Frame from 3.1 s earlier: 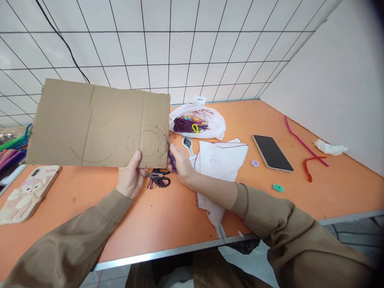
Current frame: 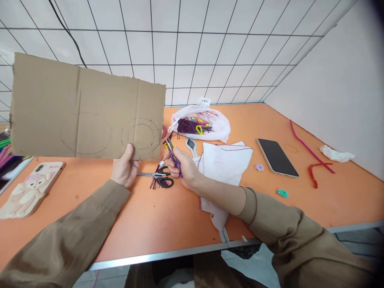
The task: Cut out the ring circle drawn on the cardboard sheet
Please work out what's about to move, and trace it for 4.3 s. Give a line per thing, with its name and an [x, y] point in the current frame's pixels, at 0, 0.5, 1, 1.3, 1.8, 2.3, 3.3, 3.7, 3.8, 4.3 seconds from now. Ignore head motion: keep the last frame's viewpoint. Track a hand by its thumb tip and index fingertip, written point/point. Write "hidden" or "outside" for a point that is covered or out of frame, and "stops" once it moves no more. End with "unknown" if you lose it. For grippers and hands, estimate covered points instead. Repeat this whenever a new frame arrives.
brown cardboard sheet with drawn circles: [91, 112] [94, 110] [107, 117] [120, 130] [117, 132] [117, 134] [111, 130] [118, 134] [117, 133] [114, 131]
left hand: [133, 143]/[125, 131] [137, 145]/[129, 132] [140, 146]/[132, 134] [145, 152]/[140, 141] [146, 153]/[143, 143] [150, 155]/[145, 145] stops
right hand: [170, 143]/[167, 158] [169, 142]/[166, 156] [170, 142]/[170, 155] [172, 140]/[173, 155] [172, 139]/[174, 155] stops

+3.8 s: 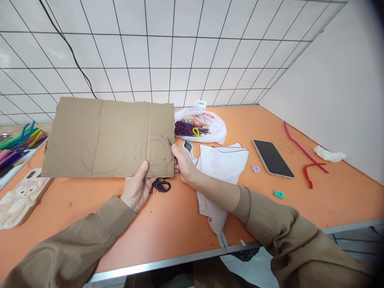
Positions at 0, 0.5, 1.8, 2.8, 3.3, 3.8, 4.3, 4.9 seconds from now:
brown cardboard sheet with drawn circles: [113, 138] [110, 136] [107, 128] [106, 122] [103, 115] [99, 112] [104, 121] [96, 120]
left hand: [149, 160]/[142, 148] [147, 160]/[142, 148] [141, 153]/[137, 144] [139, 151]/[132, 142] [140, 151]/[131, 141] [138, 150]/[129, 140] [134, 150]/[125, 141] [122, 145]/[116, 137]
right hand: [170, 142]/[172, 155] [170, 142]/[174, 156] [163, 147]/[164, 161] [168, 157]/[167, 154] [165, 162]/[166, 155] [166, 161]/[166, 156] [163, 158]/[164, 155] [160, 160]/[164, 157]

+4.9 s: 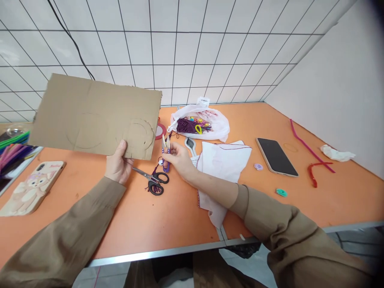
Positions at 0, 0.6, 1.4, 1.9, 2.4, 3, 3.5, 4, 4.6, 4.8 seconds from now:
brown cardboard sheet with drawn circles: [101, 116] [132, 122] [137, 120] [135, 117] [123, 110] [125, 114] [123, 117] [116, 99] [139, 118] [136, 115]
purple thread snips: [166, 149] [178, 140] [181, 141] [172, 148] [175, 148] [171, 149] [163, 154] [185, 136] [186, 141] [188, 140]
left hand: [125, 141]/[119, 133] [136, 147]/[136, 136] [134, 145]/[139, 137] [148, 151]/[149, 139] [153, 151]/[149, 138] [153, 150]/[153, 149] [137, 143]/[138, 134] [144, 149]/[141, 135] [143, 151]/[141, 138] [145, 153]/[141, 139]
right hand: [161, 156]/[166, 153] [166, 143]/[173, 144] [166, 143]/[172, 148] [159, 151]/[166, 156] [162, 156]/[169, 156] [156, 158]/[164, 157] [157, 160]/[160, 160] [169, 138]/[175, 143] [172, 138]/[176, 139] [171, 140]/[177, 140]

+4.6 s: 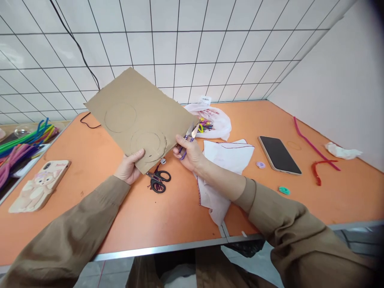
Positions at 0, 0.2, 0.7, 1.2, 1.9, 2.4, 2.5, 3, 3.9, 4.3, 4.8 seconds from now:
brown cardboard sheet with drawn circles: [142, 117] [139, 114] [130, 104] [129, 122] [175, 138] [173, 149] [172, 149] [172, 153] [169, 154] stops
purple thread snips: [188, 139] [190, 138] [184, 138] [172, 148] [176, 140] [171, 152] [170, 152] [182, 143] [175, 144] [174, 144] [171, 143]
left hand: [146, 149]/[143, 137] [148, 151]/[144, 137] [147, 150]/[143, 136] [139, 148]/[135, 136] [156, 167]/[160, 158] [161, 173]/[164, 163] [161, 174]/[164, 164] [159, 172]/[160, 164] [159, 168]/[157, 163] stops
right hand: [174, 136]/[178, 138] [173, 138]/[179, 138] [171, 138]/[180, 142] [170, 156]/[170, 153] [182, 148]/[178, 144] [186, 154]/[167, 149] [185, 153]/[169, 151] [180, 147]/[181, 145] [163, 150]/[164, 155] stops

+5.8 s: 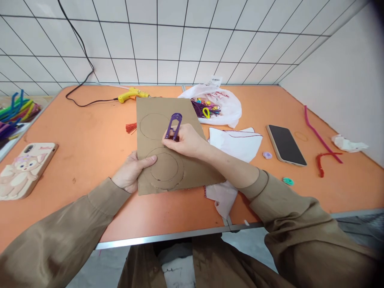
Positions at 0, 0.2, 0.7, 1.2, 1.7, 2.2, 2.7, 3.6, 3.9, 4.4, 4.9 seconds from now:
brown cardboard sheet with drawn circles: [172, 142] [172, 141] [164, 121] [157, 116] [156, 115] [154, 122] [148, 116] [133, 104] [134, 110] [116, 95] [102, 96]
purple thread snips: [173, 130] [177, 125] [195, 117] [189, 145] [175, 146] [169, 141] [176, 135] [166, 160] [161, 160] [173, 138] [171, 118]
black-handled scissors: hidden hidden hidden [161, 178] [161, 178] [161, 178] [161, 178] [161, 178] [161, 178] [161, 178] [166, 151]
dark purple tassel with white bead and yellow loop: hidden hidden hidden hidden hidden hidden hidden [158, 169] [155, 166] [156, 162] [166, 141]
left hand: [162, 156]/[160, 151] [162, 156]/[160, 150] [151, 147]/[149, 140] [146, 144]/[144, 132] [147, 145]/[142, 137] [148, 145]/[142, 138] [145, 143]/[141, 134] [121, 120]/[123, 112] [121, 127]/[121, 119] [107, 119]/[106, 109] [94, 119]/[92, 108]
right hand: [166, 140]/[171, 146] [166, 137]/[169, 141] [174, 124]/[169, 126] [189, 159]/[157, 121] [179, 155]/[164, 143] [173, 144]/[168, 130] [182, 135]/[172, 133] [165, 167]/[170, 162] [166, 164]/[167, 162] [172, 146]/[172, 144] [171, 126]/[172, 125]

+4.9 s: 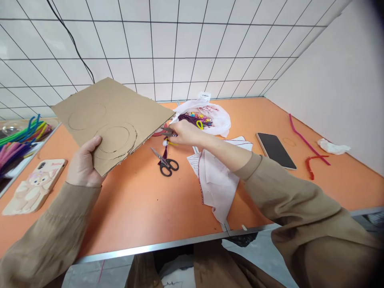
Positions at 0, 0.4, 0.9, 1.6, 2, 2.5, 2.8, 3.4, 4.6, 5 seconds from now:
brown cardboard sheet with drawn circles: [111, 119] [106, 117] [153, 165] [166, 170] [163, 166] stops
purple thread snips: [169, 133] [171, 114] [179, 113] [170, 167] [167, 175] [164, 174] [164, 175] [163, 175] [165, 176] hidden
black-handled scissors: [165, 162] [169, 149] hidden hidden hidden hidden hidden hidden hidden hidden
dark purple tassel with white bead and yellow loop: [165, 153] [170, 133] [175, 127] hidden hidden hidden hidden hidden hidden hidden
left hand: [105, 138]/[103, 129] [97, 140]/[96, 128] [140, 181]/[138, 174] [143, 191]/[134, 173] [180, 215]/[172, 197] [171, 207]/[168, 192] stops
right hand: [170, 139]/[170, 139] [172, 120]/[172, 122] [179, 121]/[179, 123] [174, 172]/[176, 174] [174, 176]/[175, 179] [176, 176]/[174, 179] [175, 175]/[174, 179] [175, 179]/[175, 183] [177, 186]/[180, 188] [177, 189]/[180, 190]

